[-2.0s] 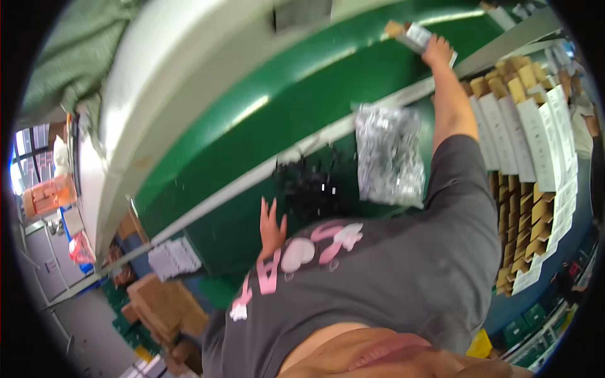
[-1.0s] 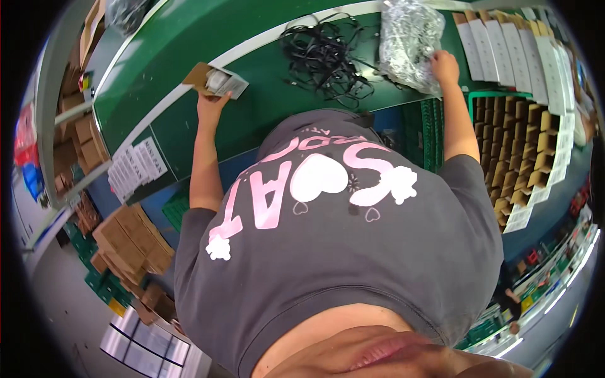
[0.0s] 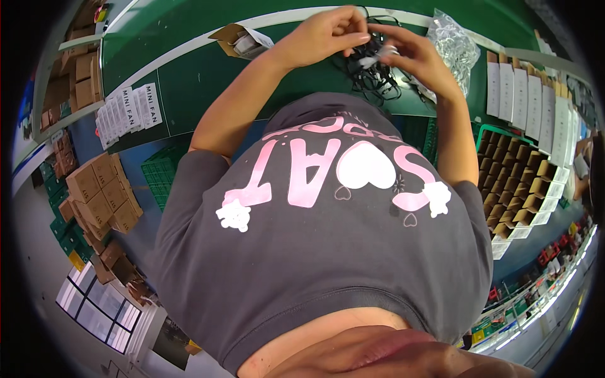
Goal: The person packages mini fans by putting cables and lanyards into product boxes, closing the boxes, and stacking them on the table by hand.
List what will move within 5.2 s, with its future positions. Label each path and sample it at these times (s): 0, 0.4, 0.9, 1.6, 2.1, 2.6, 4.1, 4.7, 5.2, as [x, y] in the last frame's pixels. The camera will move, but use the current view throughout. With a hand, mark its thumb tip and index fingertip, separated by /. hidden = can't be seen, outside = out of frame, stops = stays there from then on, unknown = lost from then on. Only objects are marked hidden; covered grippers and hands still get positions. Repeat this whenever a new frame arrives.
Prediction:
bundled white cable: [376, 57] outside [427, 17] outside [353, 61] hidden [257, 33] hidden hidden
black lanyard: [369, 40] outside outside [370, 6] [357, 47] [329, 30] [245, 38] hidden hidden
left hand: [361, 32]/[358, 30] outside [365, 0]/[369, 11] [372, 34]/[360, 38] [347, 47]/[334, 52] [328, 54]/[323, 56] [245, 49]/[254, 30] [254, 35]/[258, 24] [244, 45]/[249, 34]
right hand: [385, 60]/[374, 38] [458, 3]/outside [419, 0]/outside [376, 5]/[381, 4] [373, 38]/[378, 34] [343, 30]/[342, 28] [259, 35]/[254, 27] [270, 43]/[261, 45] [281, 52]/[269, 38]

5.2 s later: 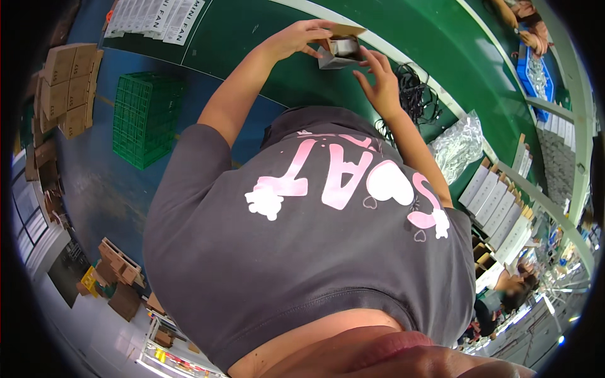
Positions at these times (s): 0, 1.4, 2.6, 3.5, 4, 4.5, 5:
white mini fan box: [340, 49] [339, 53] [188, 22] stops
white mini fan box: hidden hidden hidden [527, 160] [519, 154] [508, 131] [475, 100]
left hand: [332, 38]/[338, 31] [337, 78]/[318, 34] [377, 83]/[384, 54] [379, 99]/[388, 80] [388, 95]/[393, 78] [393, 99]/[394, 90] [402, 86]/[400, 82]
right hand: [360, 69]/[363, 51] [344, 70]/[354, 46] [272, 81]/[277, 60] [475, 150]/[478, 149] [513, 137]/[519, 143] [497, 125]/[505, 133] [462, 95]/[473, 91]

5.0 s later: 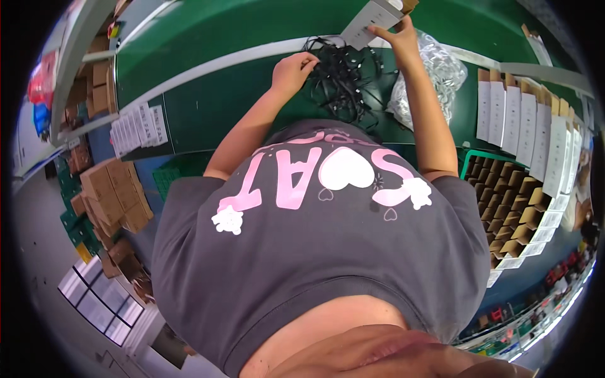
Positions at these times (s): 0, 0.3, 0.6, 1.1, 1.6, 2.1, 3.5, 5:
white mini fan box: [373, 21] [257, 54] [236, 88] [247, 83] [222, 91] stops
black lanyard: hidden hidden hidden [317, 68] [296, 49] hidden [304, 89] [268, 106]
bundled white cable: hidden hidden hidden hidden hidden hidden [359, 84] [270, 101]
left hand: [316, 67]/[314, 63] [304, 109]/[300, 103] [261, 97]/[234, 84] [258, 103]/[245, 88] [258, 82]/[254, 63] [205, 58]/[220, 52] [301, 91]/[308, 71] [242, 111]/[239, 102]
right hand: [366, 28]/[382, 11] [261, 70]/[275, 47] [251, 99]/[252, 76] [323, 70]/[319, 68] [300, 12]/[313, 15] unknown

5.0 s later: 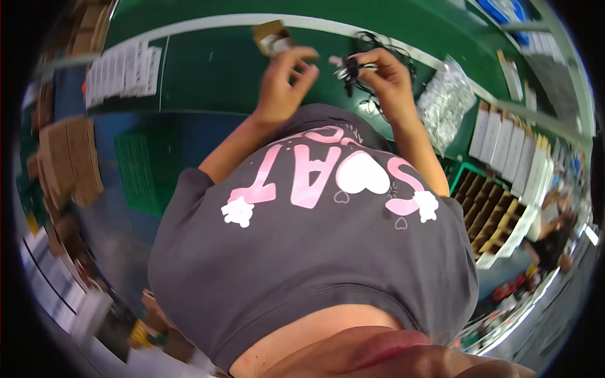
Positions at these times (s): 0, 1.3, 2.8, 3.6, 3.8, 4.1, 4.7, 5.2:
white mini fan box: [274, 41] [280, 48] [243, 39] [165, 62] stops
left hand: [308, 68]/[306, 58] [280, 40]/[280, 27] [249, 46]/[221, 38] [282, 72]/[278, 52] [304, 82]/[309, 63] [323, 88]/[331, 71] [347, 88]/[357, 67] [301, 87]/[300, 58]
right hand: [355, 73]/[355, 64] [306, 60]/[299, 43] [280, 67]/[263, 46] [357, 277]/[320, 307] [415, 298]/[420, 325] [454, 268]/[469, 273] [504, 68]/[509, 61] [499, 72]/[507, 79]

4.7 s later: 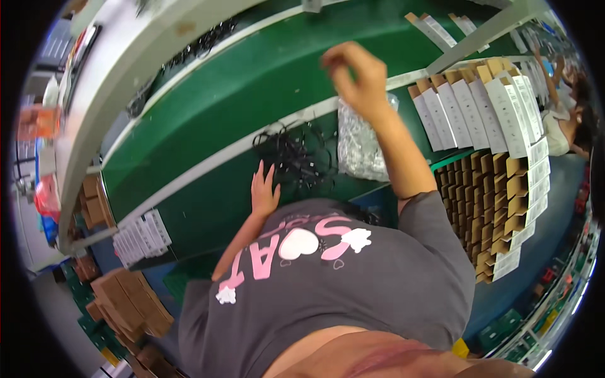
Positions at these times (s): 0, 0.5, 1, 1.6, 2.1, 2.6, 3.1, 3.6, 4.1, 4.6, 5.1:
white mini fan box: [435, 31] [435, 31] [424, 37] [234, 134] [216, 194] [211, 203] stops
black lanyard: hidden hidden hidden hidden [301, 121] [276, 145] [259, 141] [284, 163] [287, 151] [291, 206] [298, 167]
left hand: [278, 187]/[272, 166] [252, 202]/[237, 183] [239, 192]/[225, 173] [260, 149]/[237, 130] [229, 203]/[215, 189] [208, 210]/[196, 198] [237, 167]/[244, 157] [254, 178]/[254, 165] [189, 176]/[194, 173] [185, 174]/[187, 178] [276, 189]/[281, 188]
right hand: [341, 74]/[334, 62] [410, 36]/[423, 33] [414, 40]/[424, 31] [240, 153]/[251, 115] [304, 121]/[301, 115] [280, 133]/[281, 133] [293, 128]/[294, 112] [301, 143]/[293, 139] [317, 125]/[307, 119] [260, 156]/[250, 156] [316, 142]/[305, 121]

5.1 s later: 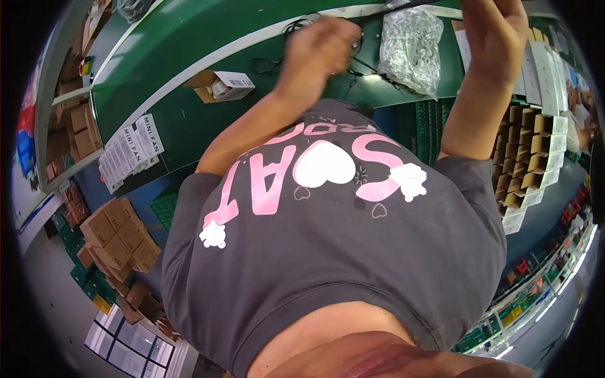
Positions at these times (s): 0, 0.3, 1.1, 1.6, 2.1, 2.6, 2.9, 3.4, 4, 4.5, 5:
black lanyard: [402, 7] [271, 74] [304, 89] [339, 71] [315, 42] [256, 79] [263, 111] [223, 89] hidden hidden hidden
bundled white cable: hidden hidden [407, 48] [427, 64] [311, 26] [241, 74] [262, 122] [215, 87] hidden hidden hidden
left hand: [349, 39]/[348, 45] [289, 58]/[281, 71] [321, 86]/[307, 93] [332, 73]/[337, 71] [312, 52]/[316, 44] [276, 95]/[269, 94] [258, 104]/[259, 105] [229, 77]/[221, 60] [229, 81]/[224, 74] [225, 92]/[224, 81] [234, 89]/[222, 72]
right hand: outside [435, 56]/[429, 51] [401, 49]/[404, 46] [427, 57]/[425, 60] [326, 42]/[319, 28] [256, 77]/[255, 71] [263, 112]/[254, 107] [227, 82]/[215, 70] [243, 82]/[229, 80] [252, 84]/[239, 72] [252, 82]/[238, 69]

